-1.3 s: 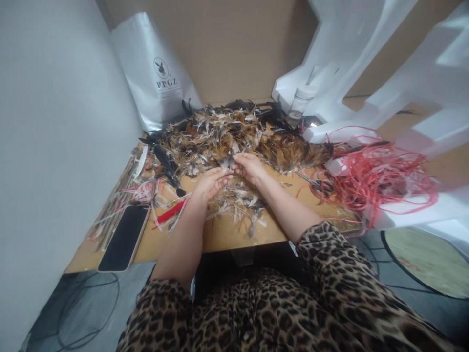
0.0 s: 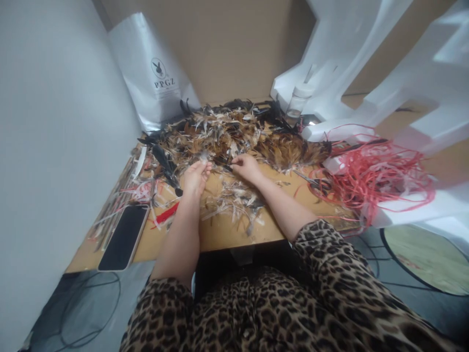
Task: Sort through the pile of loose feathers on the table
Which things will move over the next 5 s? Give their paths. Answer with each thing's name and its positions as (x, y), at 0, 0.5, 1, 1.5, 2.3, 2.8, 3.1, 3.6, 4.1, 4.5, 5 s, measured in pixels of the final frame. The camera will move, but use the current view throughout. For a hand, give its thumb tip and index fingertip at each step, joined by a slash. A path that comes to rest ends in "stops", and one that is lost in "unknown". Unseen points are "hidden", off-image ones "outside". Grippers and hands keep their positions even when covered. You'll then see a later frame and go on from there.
small bunch of brown feathers: (204, 157) (206, 156) (215, 160) (221, 160) (220, 161) (221, 161) (222, 161) (205, 156) (205, 156) (210, 157) (221, 162)
dark feather: (229, 168) (231, 159) (229, 159) (226, 159) (225, 156) (224, 159) (224, 161) hidden hidden hidden hidden
brown feather with pale base: hidden hidden hidden hidden hidden hidden hidden hidden (221, 172) (233, 153) (226, 159)
left hand: (207, 161)/(207, 162) (208, 163)/(208, 162) (219, 169)/(219, 167) (224, 168)/(224, 168) (222, 169)/(223, 167) (224, 169)/(224, 169) (226, 169)/(226, 169) (209, 162)/(209, 162) (207, 161)/(208, 162) (213, 164)/(213, 165) (225, 170)/(225, 169)
right hand: (231, 166)/(232, 164) (237, 156)/(235, 157) (234, 158)/(232, 158) (225, 159)/(229, 168) (225, 162)/(227, 165) (225, 164)/(227, 166) (225, 163)/(228, 165) (232, 162)/(232, 162) (226, 175)/(224, 172) (232, 158)/(234, 161) (227, 162)/(229, 164)

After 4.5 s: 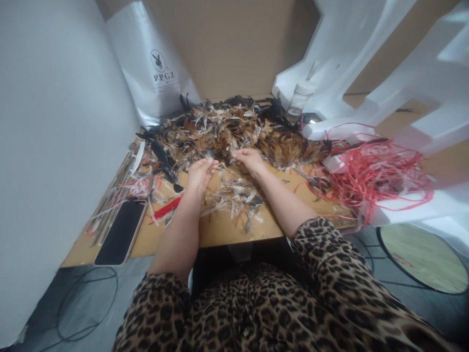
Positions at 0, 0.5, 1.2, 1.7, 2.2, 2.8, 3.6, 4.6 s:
small bunch of brown feathers: (210, 153) (221, 158) (222, 157) (204, 151) (205, 152) (207, 153) (213, 155) (219, 157)
brown feather with pale base: (233, 150) (226, 155) (225, 159) hidden hidden hidden hidden hidden
left hand: (213, 160)/(213, 161) (224, 167)/(225, 166) (225, 167)/(226, 167) (208, 157)/(207, 159) (209, 159)/(209, 159) (211, 160)/(210, 160) (216, 164)/(216, 163) (224, 165)/(224, 166)
right hand: (232, 154)/(234, 157) (227, 158)/(229, 160) (225, 161)/(228, 164) (225, 164)/(225, 165) (227, 166)/(226, 168) (229, 165)/(228, 167) (229, 157)/(227, 156) (224, 160)/(225, 161)

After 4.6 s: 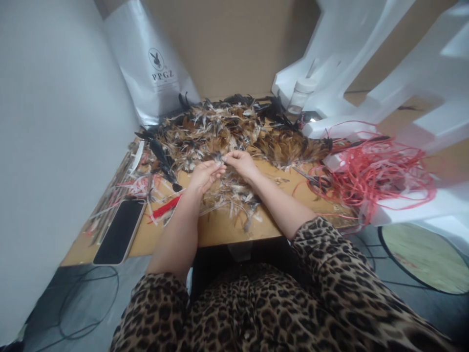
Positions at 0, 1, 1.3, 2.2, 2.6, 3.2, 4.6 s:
small bunch of brown feathers: (218, 155) (210, 153) (209, 153) (208, 154) (213, 152) (217, 156) (204, 150)
left hand: (222, 164)/(222, 165) (213, 159)/(213, 160) (213, 159)/(212, 160) (212, 162)/(212, 160) (217, 160)/(217, 160) (220, 163)/(220, 163) (207, 157)/(207, 158)
right hand: (222, 158)/(224, 160) (233, 162)/(229, 156) (233, 160)/(232, 162) (230, 157)/(227, 158) (225, 152)/(227, 160) (224, 155)/(227, 160) (238, 156)/(237, 156)

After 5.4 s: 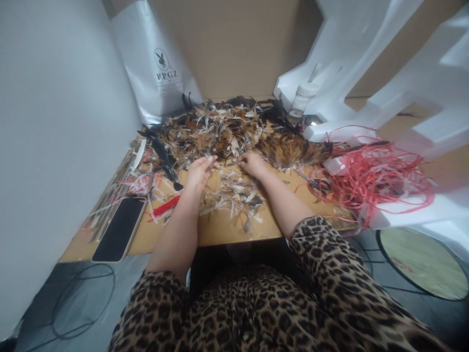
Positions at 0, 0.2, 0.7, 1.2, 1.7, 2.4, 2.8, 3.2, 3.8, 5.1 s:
small bunch of brown feathers: (208, 151) (208, 151) (209, 151) (208, 148) (218, 152) (219, 155) (215, 154) (219, 156) stops
dark brown feather: hidden hidden (238, 160) (238, 159) (231, 157) (232, 158) (225, 157) stops
left hand: (214, 159)/(213, 159) (214, 159)/(213, 159) (214, 159)/(213, 159) (213, 157)/(211, 158) (223, 163)/(222, 164) (226, 166)/(225, 167) (217, 162)/(217, 160) (223, 164)/(224, 163) (226, 166)/(226, 166) (227, 166)/(228, 167)
right hand: (240, 163)/(239, 161) (239, 154)/(240, 157) (238, 162)/(240, 164) (242, 160)/(244, 161) (243, 161)/(244, 160) (243, 153)/(245, 156) (231, 159)/(228, 159) (225, 159)/(228, 160) stops

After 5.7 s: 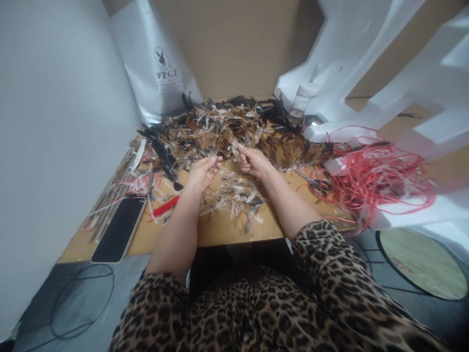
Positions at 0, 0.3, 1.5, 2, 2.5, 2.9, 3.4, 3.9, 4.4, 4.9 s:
small bunch of brown feathers: (213, 152) (216, 154) (214, 153) (220, 154) (220, 155) (221, 156) (222, 155) (199, 146) (199, 148) (208, 151)
brown feather with white quill: (236, 146) (230, 147) (231, 146) (226, 155) (223, 155) (223, 157) (224, 157) hidden hidden hidden
brown feather with white quill: hidden hidden hidden hidden hidden hidden hidden hidden (214, 158) (228, 153)
left hand: (216, 160)/(217, 159) (221, 163)/(221, 163) (218, 161)/(218, 161) (224, 162)/(225, 163) (224, 163)/(225, 163) (226, 165)/(227, 164) (226, 165)/(226, 167) (201, 153)/(202, 154) (205, 155)/(205, 155) (213, 159)/(212, 159)
right hand: (239, 145)/(244, 159) (232, 155)/(230, 149) (233, 151)/(233, 147) (227, 157)/(227, 159) (226, 156)/(228, 159) (224, 158)/(226, 160) (224, 159)/(225, 160) (234, 156)/(233, 157) (217, 169)/(219, 166) (230, 157)/(234, 159)

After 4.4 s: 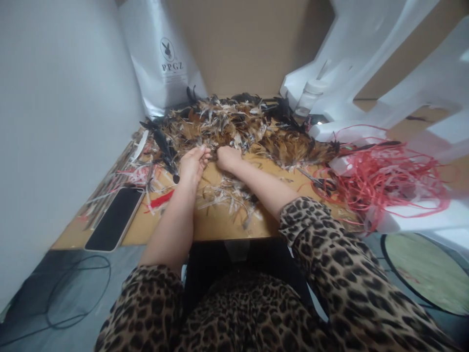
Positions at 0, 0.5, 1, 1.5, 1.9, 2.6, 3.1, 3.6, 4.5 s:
small bunch of brown feathers: (201, 140) (210, 143) (216, 146) stops
brown feather with white quill: (215, 152) (229, 146) (234, 143) (228, 143) (225, 146) (229, 141) (225, 145) (235, 137) (230, 155)
left hand: (206, 146)/(206, 148) (214, 152)/(213, 152) (220, 155)/(222, 154) (224, 157)/(226, 156) (224, 159)/(226, 157) (222, 157)/(223, 156) (224, 158)/(226, 157) (220, 156)/(221, 156) (223, 158)/(220, 163)
right hand: (218, 163)/(220, 160) (232, 150)/(236, 153) (233, 145)/(238, 148) (228, 145)/(231, 149) (225, 146)/(230, 150) (229, 143)/(232, 148) (225, 147)/(229, 151) (234, 141)/(236, 144) (237, 159)/(234, 161)

